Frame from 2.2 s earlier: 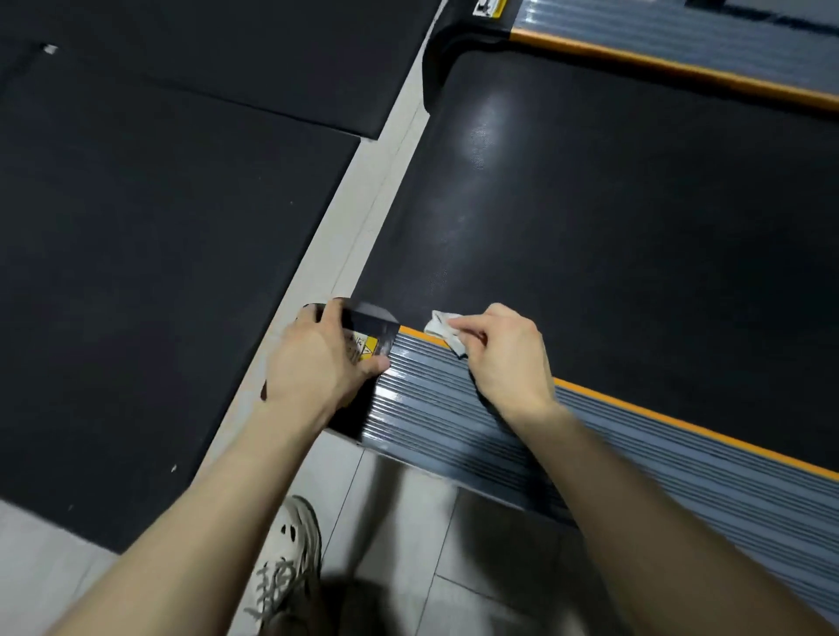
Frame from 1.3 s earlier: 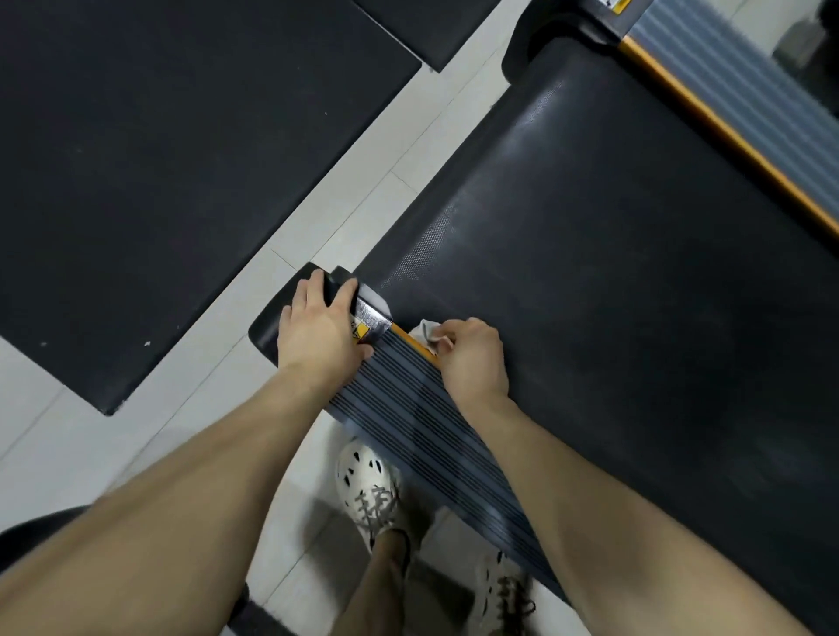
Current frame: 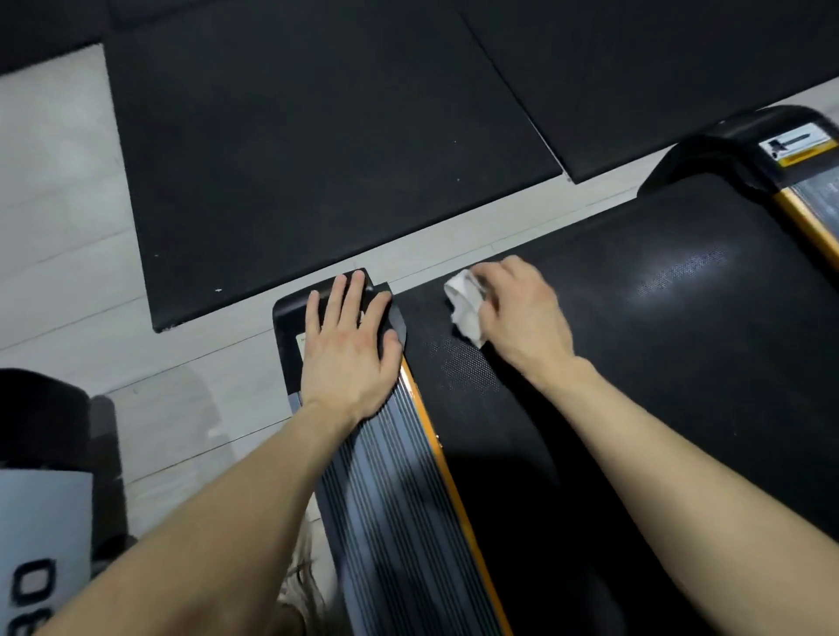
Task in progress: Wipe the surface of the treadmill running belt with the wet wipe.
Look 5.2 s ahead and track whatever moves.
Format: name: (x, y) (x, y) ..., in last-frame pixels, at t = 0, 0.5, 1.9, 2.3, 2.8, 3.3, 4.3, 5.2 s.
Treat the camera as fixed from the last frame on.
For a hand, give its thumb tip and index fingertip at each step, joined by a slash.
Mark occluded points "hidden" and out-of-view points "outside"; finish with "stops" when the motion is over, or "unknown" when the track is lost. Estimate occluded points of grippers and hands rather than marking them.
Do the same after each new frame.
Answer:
white wet wipe: (465, 304) (501, 261) (491, 303) (470, 287) (479, 282) (495, 309) (566, 265) (549, 304)
right hand: (488, 294)/(480, 274) (513, 265)/(513, 253) (531, 272)/(534, 248) (476, 306)/(483, 295) (477, 315)/(454, 300) (502, 326)/(503, 288) (550, 289)/(549, 255) (554, 339)/(525, 313)

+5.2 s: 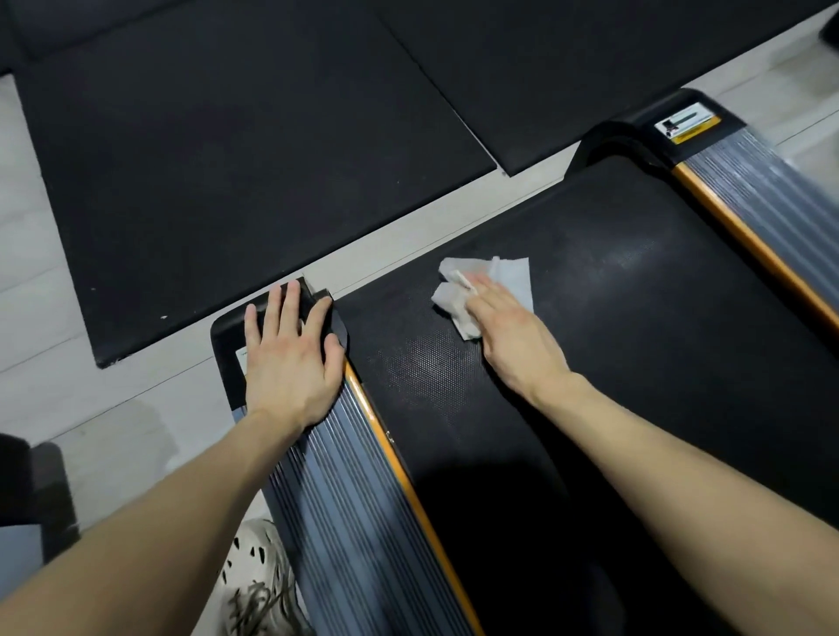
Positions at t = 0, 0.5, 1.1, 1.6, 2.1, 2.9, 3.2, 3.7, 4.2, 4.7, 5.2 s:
white wet wipe: (482, 291) (416, 357) (444, 334) (586, 241) (488, 281) (536, 244) (609, 227) (592, 280) (684, 283) (708, 313) (757, 342)
left hand: (329, 330)/(321, 295) (330, 331)/(321, 296) (331, 330)/(323, 295) (469, 356)/(438, 255) (472, 374)/(441, 247) (469, 378)/(479, 243) (469, 378)/(480, 242) (467, 379)/(483, 243) (462, 379)/(482, 243) (459, 378)/(480, 241) (481, 377)/(534, 259)
right hand: (491, 324)/(461, 302) (428, 365)/(420, 327) (444, 351)/(450, 300) (604, 264)/(606, 232) (520, 292)/(504, 260) (537, 276)/(535, 233) (576, 246)/(596, 226) (579, 318)/(583, 278) (662, 309)/(675, 273) (663, 307)/(703, 281) (689, 343)/(733, 309)

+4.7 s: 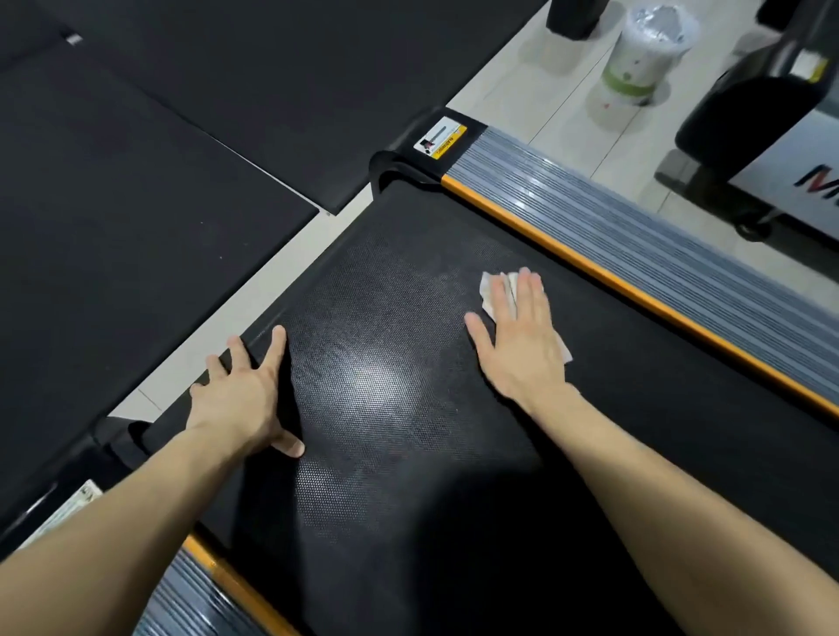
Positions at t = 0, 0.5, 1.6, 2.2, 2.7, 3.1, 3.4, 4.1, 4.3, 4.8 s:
white wet wipe: (511, 302) (553, 315) (477, 346) (498, 366) (335, 499) (295, 520) (313, 371) (339, 584) (270, 489) (387, 558)
left hand: (309, 458)/(280, 312) (326, 452)/(335, 313) (380, 436)/(394, 309) (382, 433)/(381, 315) (271, 541)/(247, 488) (221, 556)/(168, 517) (219, 557)/(160, 524) (208, 564)/(164, 523) (203, 575)/(170, 546) outside/(229, 605)
right hand: (471, 312)/(497, 274) (501, 337)/(527, 292) (466, 405)/(457, 352) (451, 415)/(462, 352) (357, 566)/(309, 526) (320, 594)/(265, 557) (296, 419)/(277, 364) outside (284, 542)/(241, 495) outside/(342, 590)

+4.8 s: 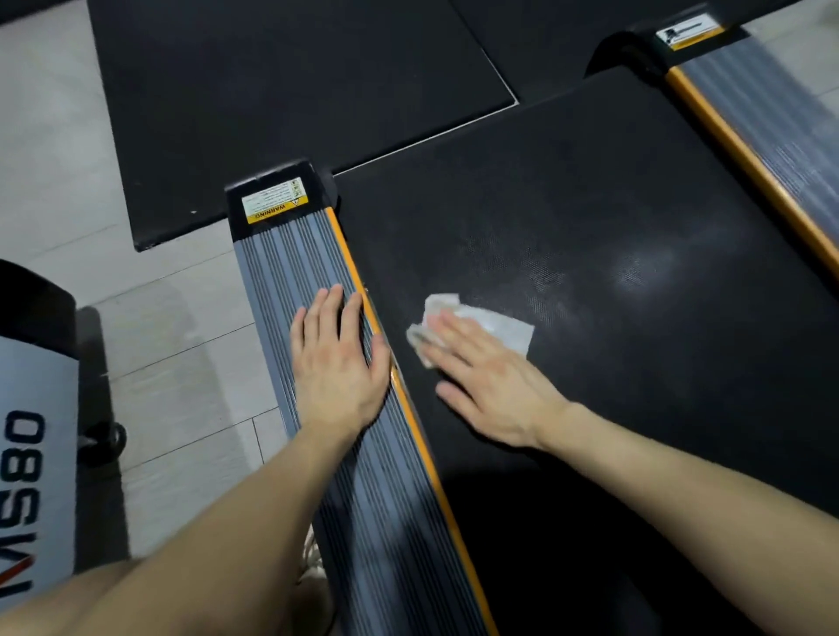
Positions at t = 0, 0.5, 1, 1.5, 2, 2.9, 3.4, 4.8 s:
white wet wipe: (465, 329) (519, 275) (626, 269) (656, 291) (726, 345) (824, 434) (805, 393) (789, 382)
left hand: (374, 330)/(351, 293) (371, 328)/(349, 292) (372, 328)/(348, 291) (373, 330)/(347, 293) (398, 341)/(391, 294) (533, 334)/(620, 231) (536, 332)/(627, 229) (581, 434)/(676, 326)
right hand: (440, 380)/(423, 332) (500, 292)/(496, 250) (592, 278)/(608, 235) (593, 296)/(632, 259) (662, 333)/(708, 307) (762, 384)/outside (735, 352)/(814, 365) (732, 357)/(796, 350)

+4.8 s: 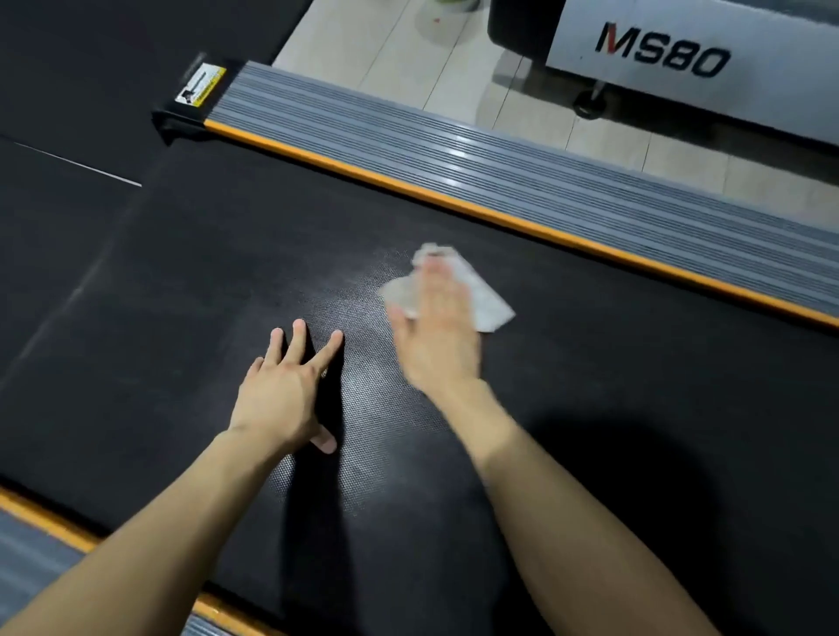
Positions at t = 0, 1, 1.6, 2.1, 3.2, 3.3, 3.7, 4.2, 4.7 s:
white wet wipe: (446, 290) (492, 333) (510, 390) (520, 364) (363, 593) (302, 514) (348, 462) (443, 581) (491, 609)
left hand: (344, 456)/(342, 318) (349, 533)/(293, 390) (349, 527)/(289, 392) (343, 528)/(286, 401) outside outside outside outside (379, 596)/(363, 549)
right hand: (400, 304)/(435, 264) (441, 347)/(475, 307) (461, 402)/(495, 353) (468, 389)/(497, 336) (403, 627)/(342, 630) (315, 551)/(262, 520) (353, 518)/(311, 468) outside/(414, 605) outside/(463, 623)

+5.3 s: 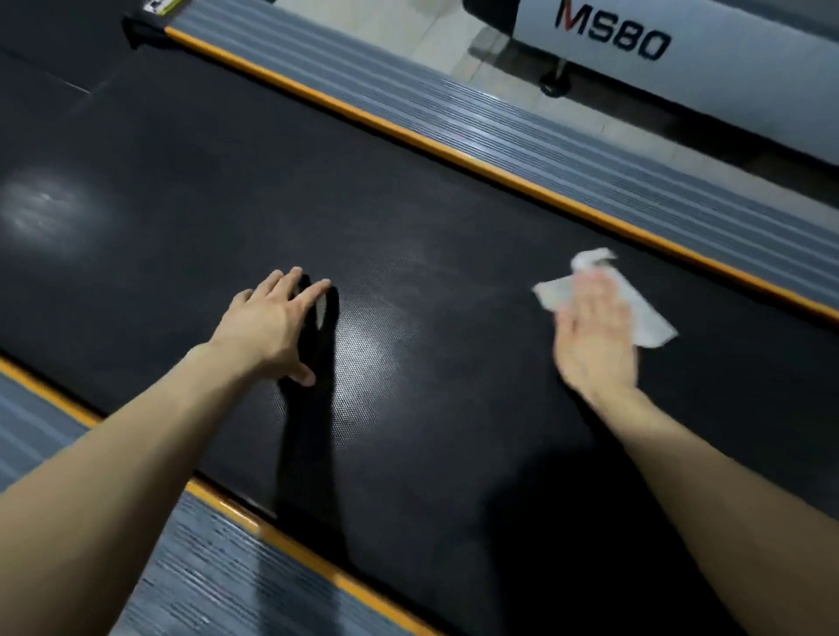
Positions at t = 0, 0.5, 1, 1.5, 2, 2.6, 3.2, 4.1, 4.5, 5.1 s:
white wet wipe: (603, 299) (593, 282) (502, 239) (452, 236) (581, 301) (459, 221) (549, 258) (502, 344) (486, 365) (597, 429)
left hand: (318, 388)/(325, 270) (332, 345)/(363, 230) (335, 341)/(365, 228) (330, 343)/(361, 236) (327, 294)/(368, 244) (359, 289)/(412, 211) (415, 343)/(470, 251) (406, 334)/(480, 260) (461, 336)/(556, 293) (495, 368)/(556, 343)
right hand: (569, 308)/(596, 271) (552, 270)/(591, 254) (455, 247)/(486, 221) (441, 258)/(431, 229) (544, 288)/(587, 280) (418, 234)/(438, 205) (529, 274)/(537, 238) (464, 356)/(493, 318) (449, 374)/(471, 334) (552, 421)/(590, 394)

